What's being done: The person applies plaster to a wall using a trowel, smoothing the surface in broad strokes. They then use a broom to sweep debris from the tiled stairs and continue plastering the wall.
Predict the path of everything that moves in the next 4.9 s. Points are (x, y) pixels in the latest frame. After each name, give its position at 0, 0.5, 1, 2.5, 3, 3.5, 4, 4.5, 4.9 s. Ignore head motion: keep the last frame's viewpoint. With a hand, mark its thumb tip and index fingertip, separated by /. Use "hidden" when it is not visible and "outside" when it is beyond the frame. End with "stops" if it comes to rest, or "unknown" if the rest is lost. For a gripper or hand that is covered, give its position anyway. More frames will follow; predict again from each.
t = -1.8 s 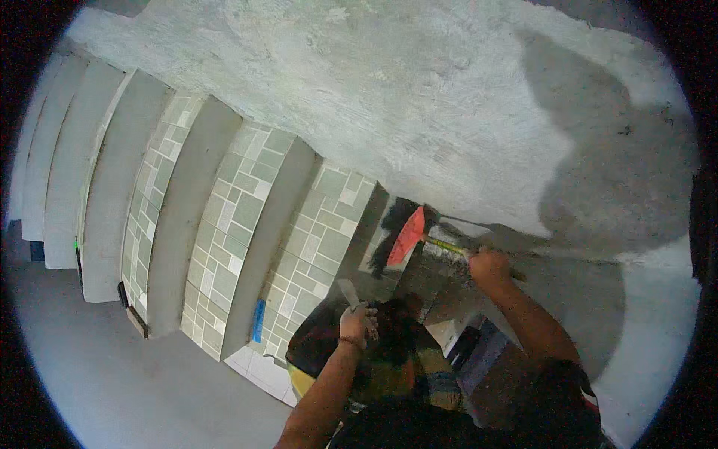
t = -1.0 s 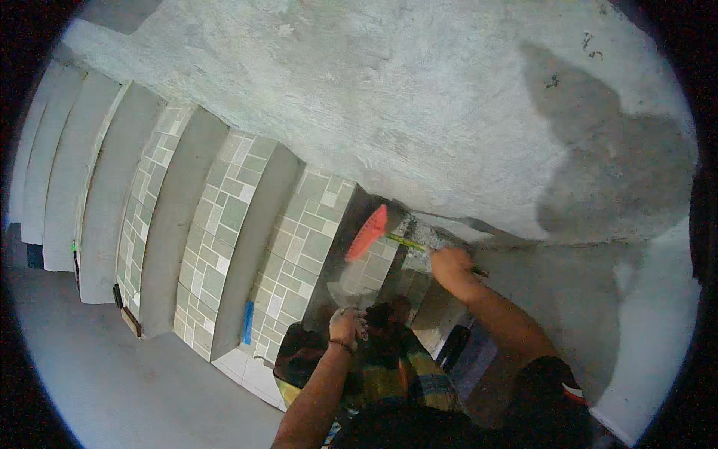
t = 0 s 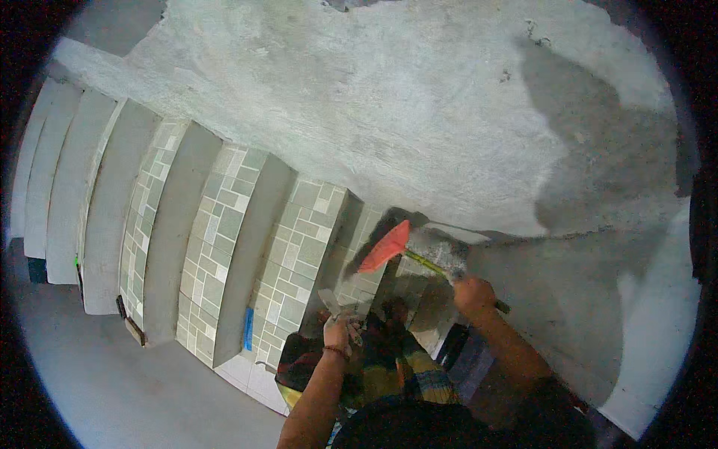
red broom with black bristles and green handle: (392, 247) (419, 247) (430, 253) (391, 243) (423, 258) (383, 258) (407, 266) (385, 265) (321, 249)
metal putty knife (trowel): (332, 305) (330, 309) (320, 312) (320, 308) (330, 291) (329, 292) (309, 307) (336, 290) (288, 278)
left hand: (345, 312)/(351, 310) (343, 315)/(347, 314) (332, 319)/(336, 315) (332, 315)/(336, 313) (341, 304)/(345, 299) (349, 309)/(345, 298) (321, 316)/(329, 313) (343, 295)/(350, 301) (300, 287)/(302, 288)
right hand: (457, 290)/(458, 291) (468, 275)/(471, 278) (464, 262)/(467, 262) (439, 269)/(438, 269) (455, 318)/(456, 317) (409, 319)/(406, 316) (452, 328)/(453, 323) (407, 330)/(408, 323) (334, 336)/(340, 323)

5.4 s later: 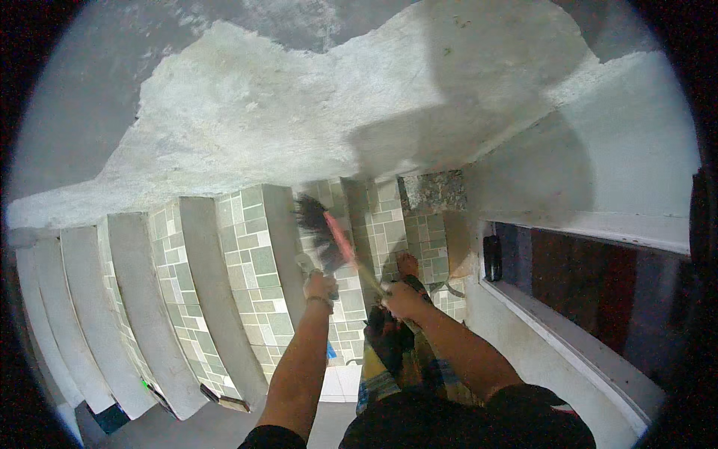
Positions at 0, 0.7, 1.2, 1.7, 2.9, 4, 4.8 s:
red broom with black bristles and green handle: (341, 240) (450, 240) (459, 304) (448, 231) (466, 254) (468, 254) (433, 236)
metal putty knife (trowel): (307, 267) (335, 264) (348, 258) (349, 250) hidden hidden hidden
white door with dark glass panel: hidden hidden hidden (594, 221) (595, 142) (577, 94) (586, 118)
left hand: (319, 267)/(324, 270) (344, 273)/(345, 280) (349, 271)/(348, 275) (351, 262)/(349, 264) (473, 237)/(469, 236) (473, 233)/(470, 233) (461, 241)/(458, 240)
right hand: (385, 307)/(384, 298) (462, 333)/(464, 314) (423, 319)/(425, 322) (416, 267)/(419, 267) (501, 238)/(513, 239) (538, 213)/(555, 211) (443, 266)/(446, 265)

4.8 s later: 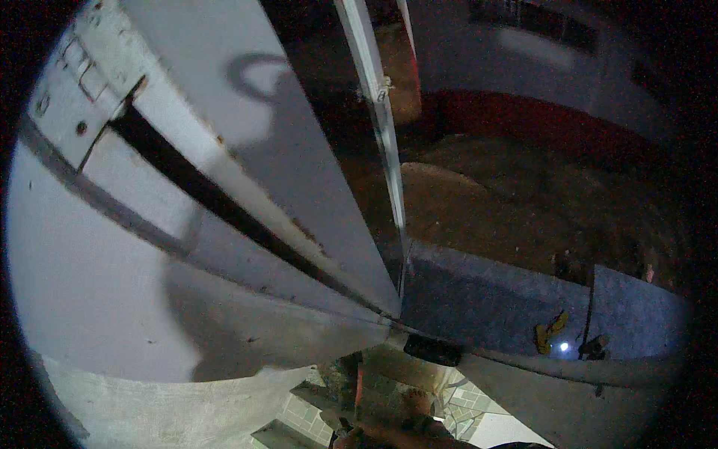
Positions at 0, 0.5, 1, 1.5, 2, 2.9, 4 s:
red broom with black bristles and green handle: (359, 393) (377, 387) (405, 381) (398, 379) (419, 388) (400, 375) (373, 332)
metal putty knife (trowel): hidden hidden hidden hidden (341, 447) (335, 444) (316, 415)
left hand: (359, 390)/(360, 389) (359, 402)/(359, 400) (365, 435)/(367, 435) (357, 441)/(360, 441) (345, 441)/(351, 442) (350, 441)/(354, 441) (329, 426)/(326, 414)
right hand: (404, 395)/(407, 390) (402, 416)/(406, 411) (375, 404)/(374, 407) (395, 399)/(389, 407) (422, 404)/(425, 399) (391, 377)/(398, 376) (343, 426)/(346, 420)

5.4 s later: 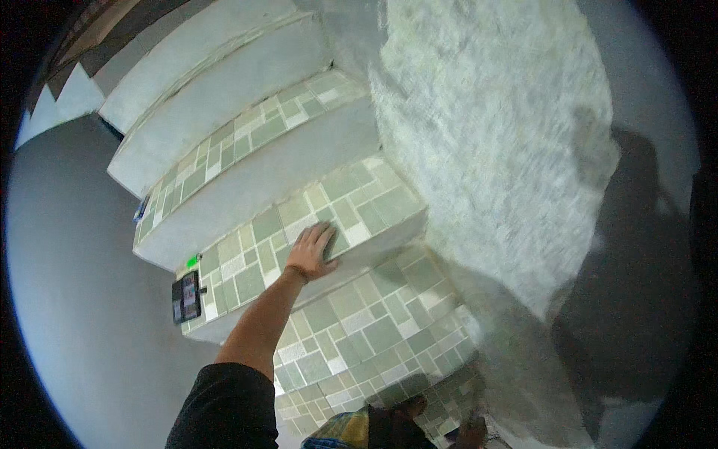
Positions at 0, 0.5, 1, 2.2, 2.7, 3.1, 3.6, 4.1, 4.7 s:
metal putty knife (trowel): (473, 418) (458, 307) (446, 306) (434, 146) (429, 137) (430, 138) (427, 136) (426, 135) (420, 131)
left hand: (336, 262)/(332, 227) (336, 265)/(331, 229) (346, 264)/(342, 227) (432, 135)/(448, 153) (430, 127)/(447, 145) (428, 125)/(443, 143) (422, 128)/(440, 152) (418, 123)/(438, 149) (415, 119)/(433, 145)
right hand: (460, 424)/(473, 414) (437, 336)/(452, 329) (424, 326)/(433, 324) (420, 188)/(435, 167) (412, 177)/(424, 152) (416, 184)/(430, 159) (413, 179)/(427, 155) (417, 179)/(432, 159) (409, 173)/(424, 147)

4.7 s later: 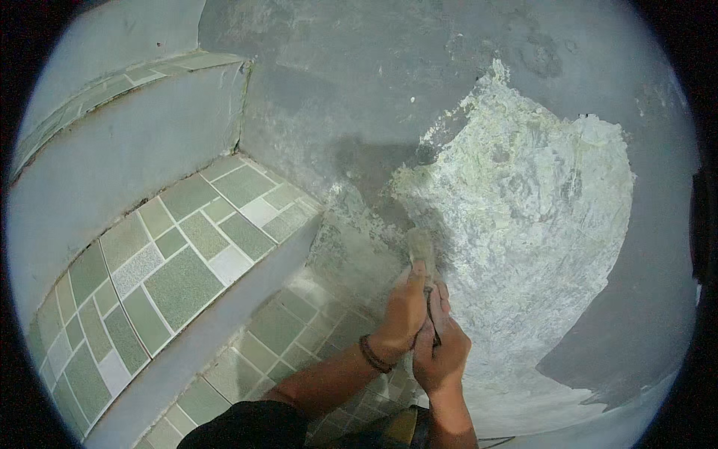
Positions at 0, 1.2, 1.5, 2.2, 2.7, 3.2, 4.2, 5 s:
metal putty knife (trowel): (424, 271) (425, 269) (432, 272) (419, 275) (419, 273) (418, 270) (415, 267) (412, 262)
left hand: (418, 256)/(438, 283) (416, 251)/(435, 277) (425, 262)/(430, 266) (428, 289)/(405, 252) (430, 288)/(404, 251) (427, 284)/(401, 247) (423, 282)/(399, 246) (419, 275)/(393, 237)
right hand: (429, 321)/(437, 290) (426, 313)/(434, 283) (427, 324)/(444, 286) (430, 318)/(432, 290) (431, 319)/(435, 294) (432, 315)/(434, 289) (428, 312)/(432, 287) (428, 304)/(427, 280)

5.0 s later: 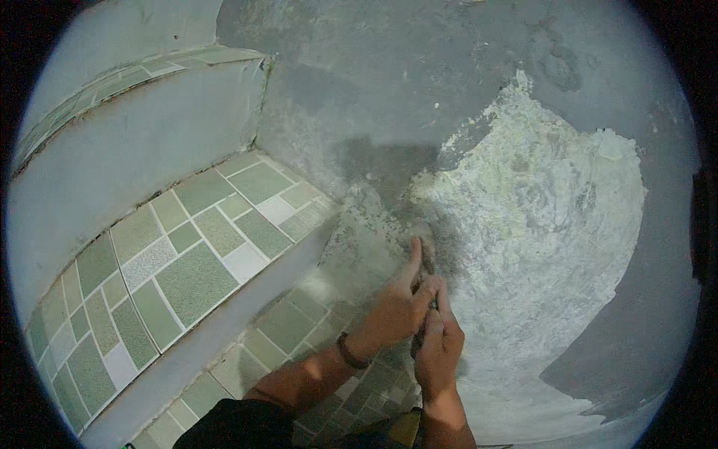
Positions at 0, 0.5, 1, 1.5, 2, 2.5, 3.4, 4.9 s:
metal putty knife (trowel): (426, 266) (413, 258) (408, 274) (405, 272) (397, 266) (396, 264) (462, 359) (402, 268)
left hand: (433, 280)/(409, 240) (419, 276)/(398, 242) (407, 265)/(413, 285) (400, 259)/(412, 282) (388, 254)/(406, 277) (389, 248)/(406, 268) (460, 327)/(463, 340) (400, 255)/(393, 253)
right hand: (441, 308)/(440, 284) (418, 309)/(422, 286) (413, 316)/(419, 289) (403, 315)/(412, 287) (398, 312)/(406, 285) (404, 301)/(415, 271) (458, 387)/(474, 350) (399, 304)/(411, 271)

